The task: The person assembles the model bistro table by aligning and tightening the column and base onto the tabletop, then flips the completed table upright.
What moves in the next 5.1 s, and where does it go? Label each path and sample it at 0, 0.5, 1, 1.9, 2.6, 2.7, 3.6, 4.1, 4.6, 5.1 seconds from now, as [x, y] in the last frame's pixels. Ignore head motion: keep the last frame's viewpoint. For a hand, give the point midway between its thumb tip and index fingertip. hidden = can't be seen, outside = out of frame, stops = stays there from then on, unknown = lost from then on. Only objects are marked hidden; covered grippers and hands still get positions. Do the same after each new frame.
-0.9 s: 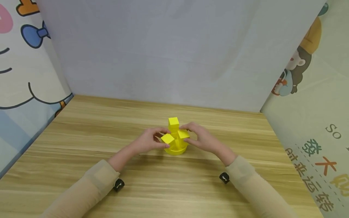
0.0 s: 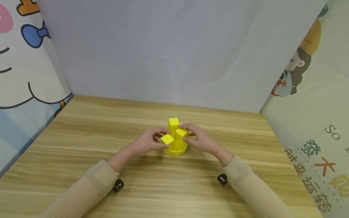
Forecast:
yellow round model table with legs: [176, 145] [176, 145] [176, 145] [176, 145] [176, 145] [176, 145] [178, 145] [184, 140] stops
yellow square table leg: [181, 137] [186, 135] [187, 137] [187, 141] [187, 142] [187, 142] [189, 136] [198, 131] [201, 130] [201, 129]
right hand: [178, 132] [183, 131] [184, 130] [185, 136] [184, 138] [184, 138] [188, 133] [197, 127] [200, 125] [200, 124]

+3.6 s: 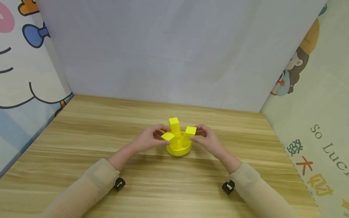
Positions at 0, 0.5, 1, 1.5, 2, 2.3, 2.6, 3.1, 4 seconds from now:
yellow round model table with legs: [178, 144] [184, 139] [185, 140] [185, 138] [183, 129] stops
yellow square table leg: [189, 135] [198, 130] [201, 129] [201, 128] [196, 123] [194, 120] [195, 119] [193, 128] [188, 144]
left hand: [169, 135] [166, 131] [169, 136] [171, 136] [168, 130] [167, 128] [168, 128] stops
right hand: [188, 132] [197, 126] [200, 124] [200, 123] [204, 122] [195, 133] [190, 135] [188, 134] [184, 128]

